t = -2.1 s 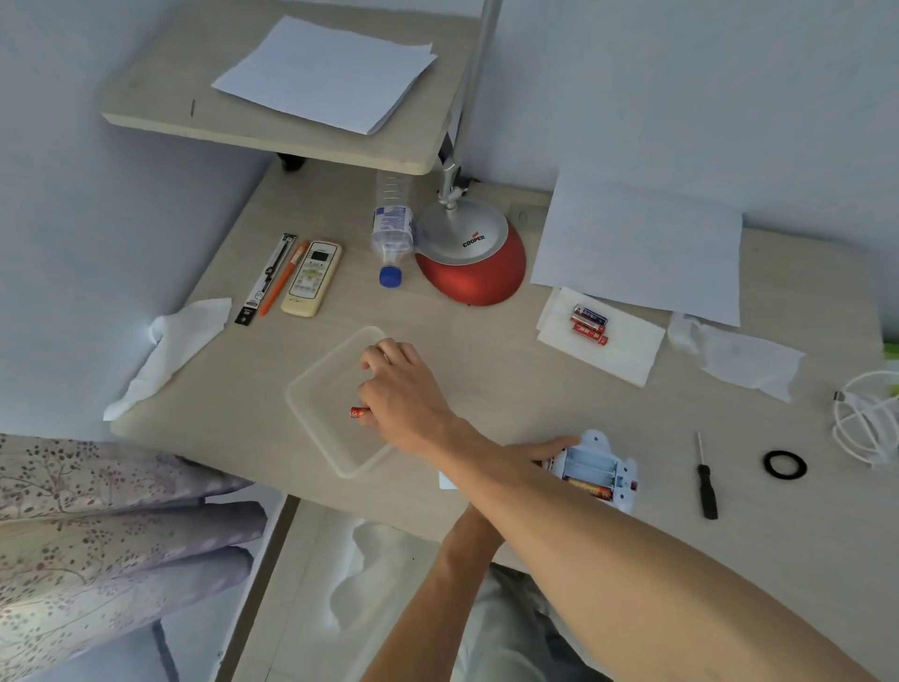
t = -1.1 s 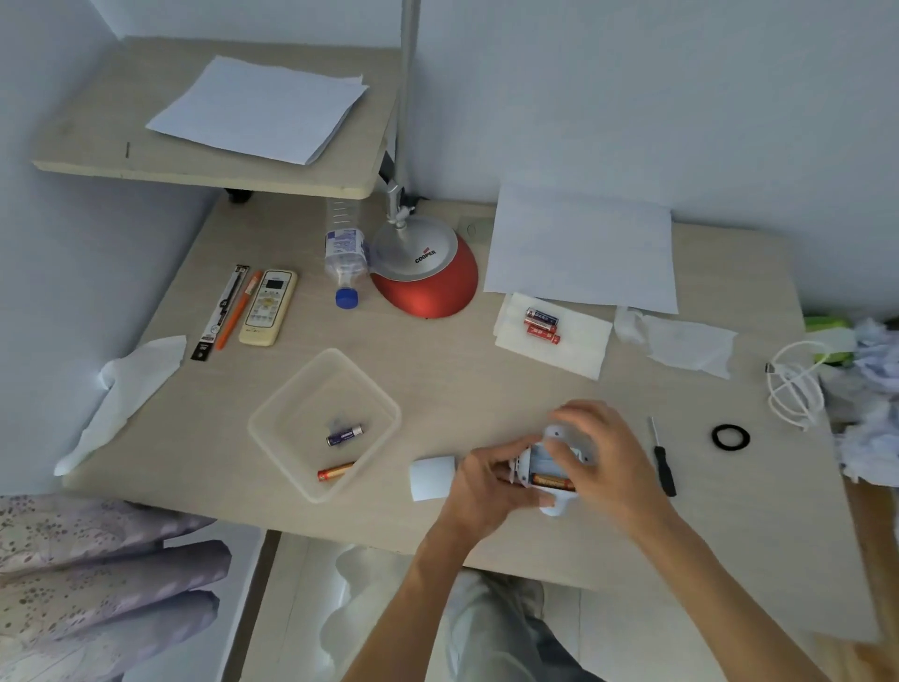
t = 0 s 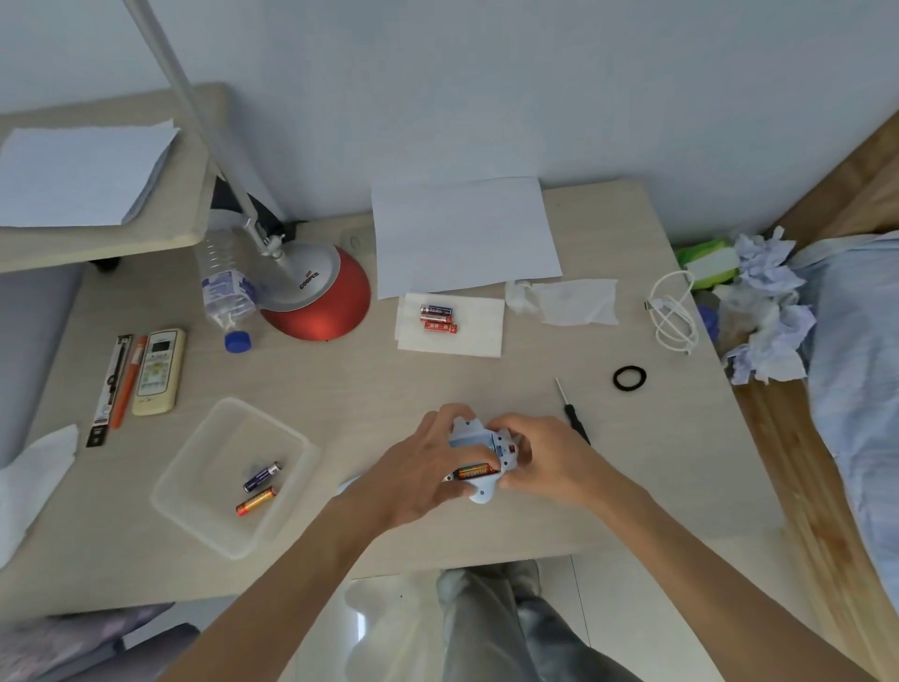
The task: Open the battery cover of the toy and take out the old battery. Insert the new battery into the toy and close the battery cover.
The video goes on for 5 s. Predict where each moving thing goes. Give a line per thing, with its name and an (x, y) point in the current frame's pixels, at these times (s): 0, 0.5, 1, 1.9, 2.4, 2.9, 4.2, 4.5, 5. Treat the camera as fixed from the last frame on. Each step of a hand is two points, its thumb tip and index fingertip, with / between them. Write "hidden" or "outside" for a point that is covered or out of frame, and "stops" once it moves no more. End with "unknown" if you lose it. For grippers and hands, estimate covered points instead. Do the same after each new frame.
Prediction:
orange battery: (473, 471) (474, 469) (477, 466) (382, 461) (237, 464) (240, 452) (243, 443) stops
red battery: (440, 328) (440, 328) (440, 328) (440, 328) (440, 328) (440, 328) (450, 329) (447, 339) (478, 424)
left hand: (473, 480)/(495, 451) (474, 483)/(493, 449) (485, 481)/(491, 454) (398, 462)/(390, 453) (255, 458)/(244, 451) (260, 457)/(243, 438) (441, 340)/(449, 323) (447, 340)/(450, 334) (480, 431)/(487, 422)
right hand: (494, 484)/(487, 435) (499, 481)/(489, 448) (493, 480)/(491, 452) (503, 481)/(491, 453) (502, 486)/(485, 453) (502, 490)/(489, 458) (502, 484)/(494, 449) (501, 483)/(496, 448) (503, 485)/(488, 444)

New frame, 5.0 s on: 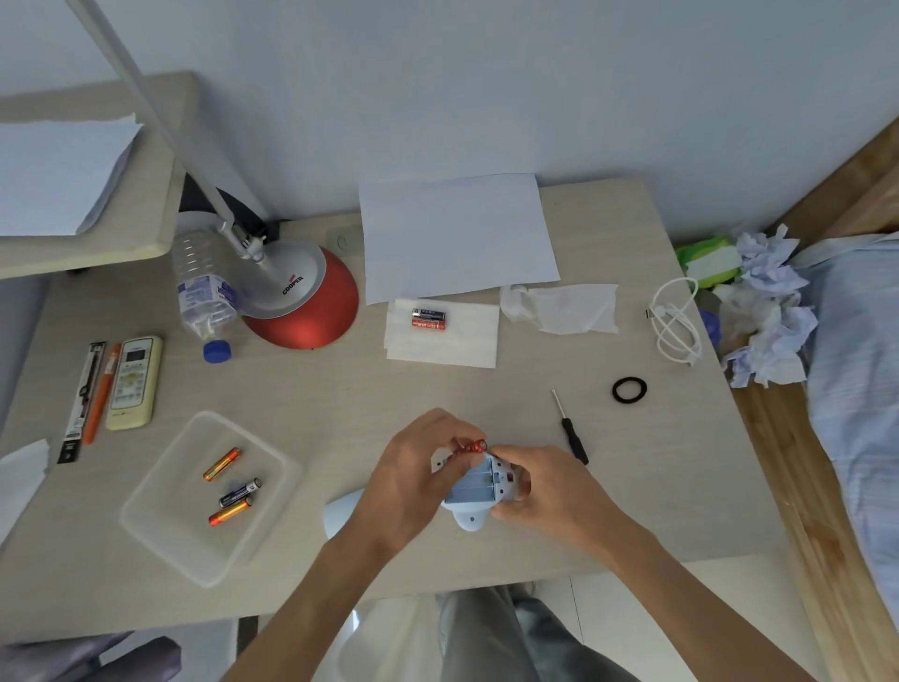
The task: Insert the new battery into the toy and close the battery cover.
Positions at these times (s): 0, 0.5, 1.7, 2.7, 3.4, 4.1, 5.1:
red battery: (471, 446) (465, 462) (466, 460) (467, 469) (467, 469) (473, 468) (476, 469)
red battery: (428, 325) (428, 325) (428, 325) (431, 325) (444, 368) (471, 498) (477, 500)
left hand: (473, 451)/(481, 442) (469, 463)/(474, 453) (483, 464)/(473, 439) (437, 341)/(433, 318) (448, 376)/(450, 364) (481, 501)/(481, 490) (490, 494)/(481, 469)

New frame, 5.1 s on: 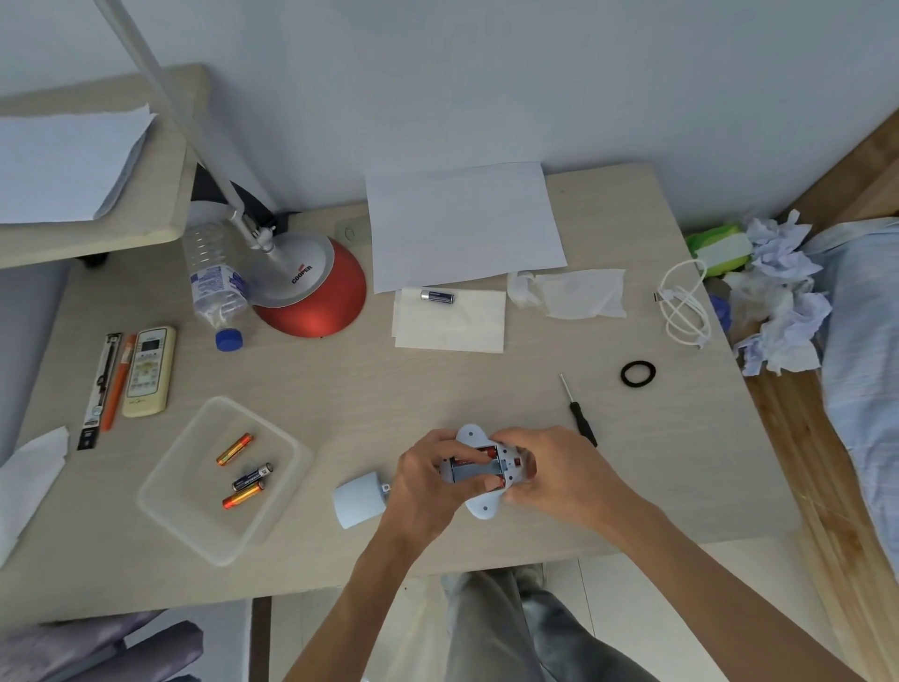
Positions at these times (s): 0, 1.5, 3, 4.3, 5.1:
dark blue battery: (437, 297) (437, 297) (460, 376) (482, 464) (476, 465)
left hand: (498, 477)/(489, 452) (488, 481)/(486, 452) (453, 384)/(460, 376) (462, 459)/(433, 404) (468, 473)/(442, 430)

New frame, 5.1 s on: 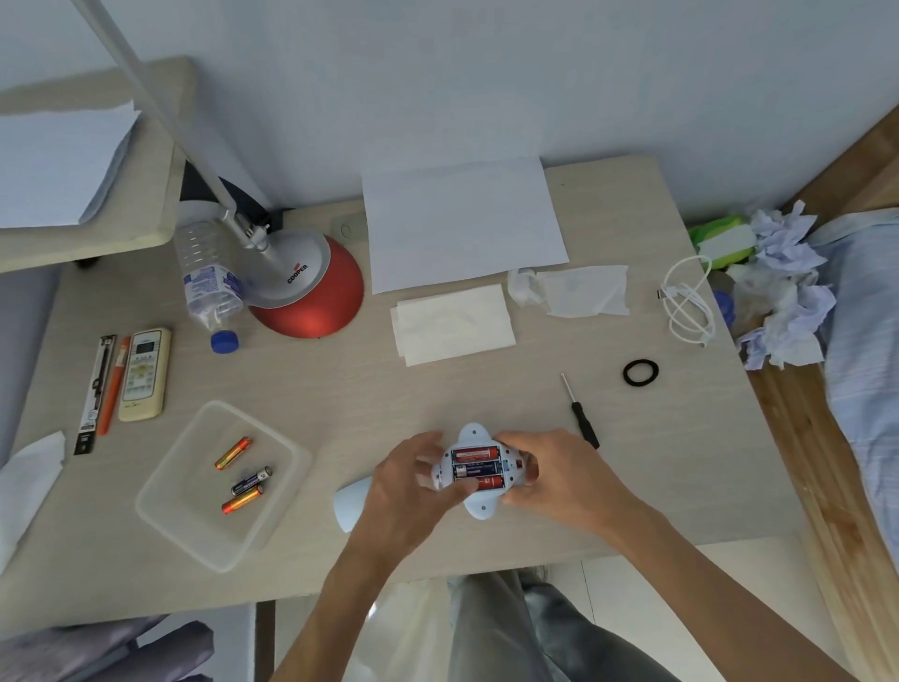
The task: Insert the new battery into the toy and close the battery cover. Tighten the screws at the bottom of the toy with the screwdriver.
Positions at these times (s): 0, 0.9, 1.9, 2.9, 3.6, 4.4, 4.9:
light blue battery cover: (351, 503) (428, 469) (475, 464) (468, 466) (469, 467) (470, 474) (472, 481)
left hand: (470, 476)/(442, 432) (436, 495)/(430, 434) (483, 487)/(471, 435) (480, 491)/(468, 435) (480, 497)/(471, 441) (480, 491)/(470, 446) (493, 505)/(478, 440)
right hand: (499, 490)/(487, 447) (502, 491)/(491, 456) (505, 487)/(496, 456) (489, 460)/(483, 451) (488, 464)/(488, 460) (490, 475)/(499, 471) (556, 425)/(566, 420)

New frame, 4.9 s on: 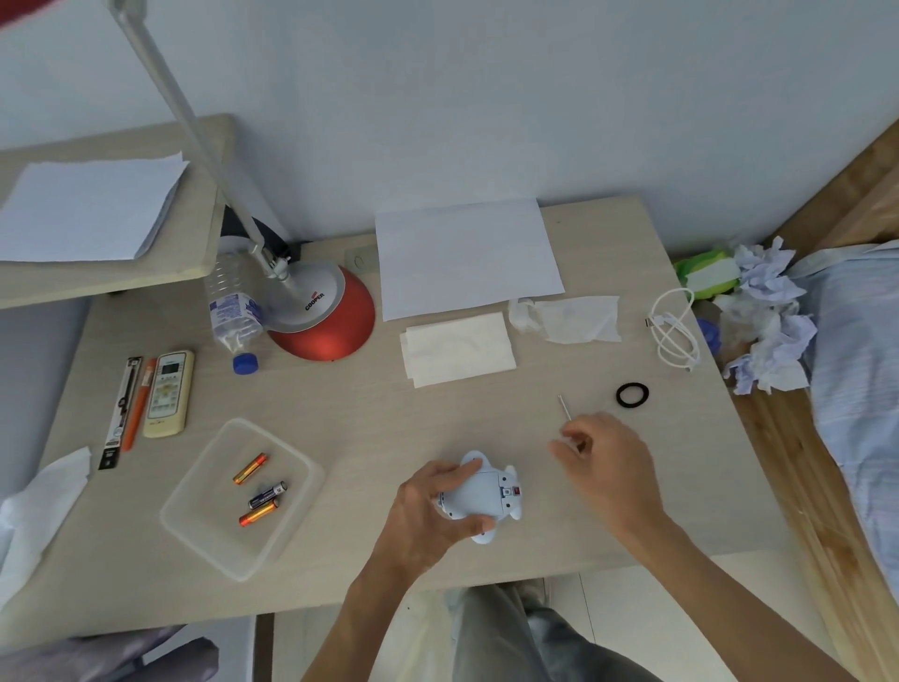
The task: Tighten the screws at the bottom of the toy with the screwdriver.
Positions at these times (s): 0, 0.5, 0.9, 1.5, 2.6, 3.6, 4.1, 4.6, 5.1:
small black screwdriver: (573, 429) (559, 449) (546, 488) (532, 482) (536, 479) (536, 486) (537, 488) stops
right hand: (554, 444)/(563, 439) (564, 452)/(569, 457) (549, 485)/(550, 491) (543, 477)/(540, 492) (538, 481)/(538, 474) (534, 491)/(530, 483) (537, 495)/(534, 489) (532, 489)/(545, 494) (533, 488)/(544, 496)

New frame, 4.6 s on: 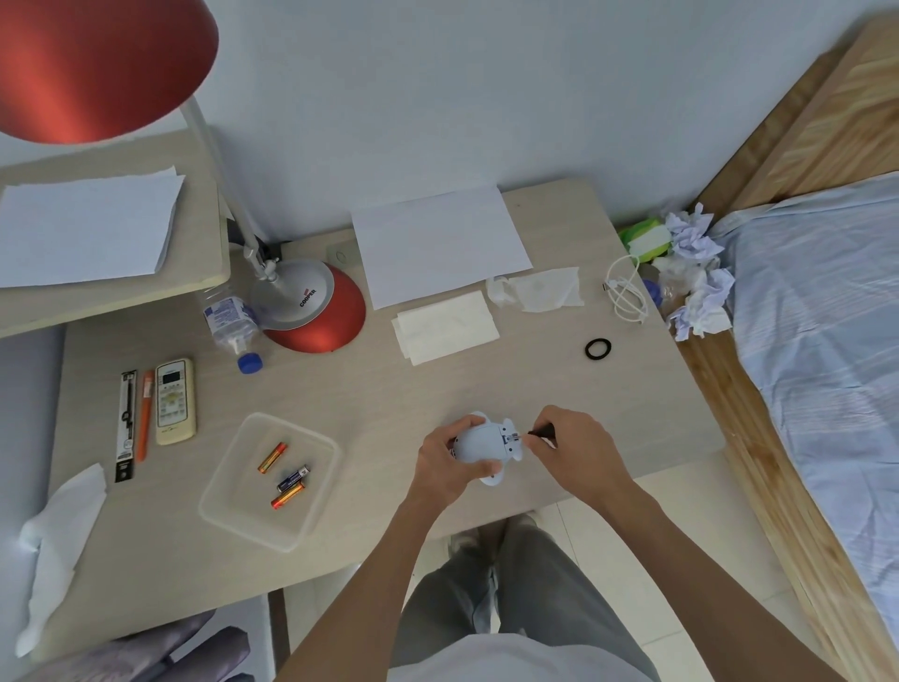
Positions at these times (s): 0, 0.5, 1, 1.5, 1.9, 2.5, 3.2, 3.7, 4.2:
small black screwdriver: (538, 432) (539, 433) (540, 436) (536, 436) (533, 430) (542, 428) (555, 397) (559, 409) (559, 409)
left hand: (505, 463)/(486, 423) (507, 463)/(486, 424) (507, 462)/(486, 423) (505, 462)/(485, 423) (505, 460)/(485, 422) (505, 461)/(487, 422) (503, 463)/(486, 421) (504, 464)/(483, 422) (480, 439)/(461, 399)
right hand: (529, 435)/(540, 438) (530, 434)/(540, 440) (524, 432)/(545, 446) (518, 436)/(530, 436) (522, 434)/(525, 433) (530, 430)/(535, 428) (554, 406)/(556, 409) (566, 434)/(572, 431) (646, 452)/(642, 439)

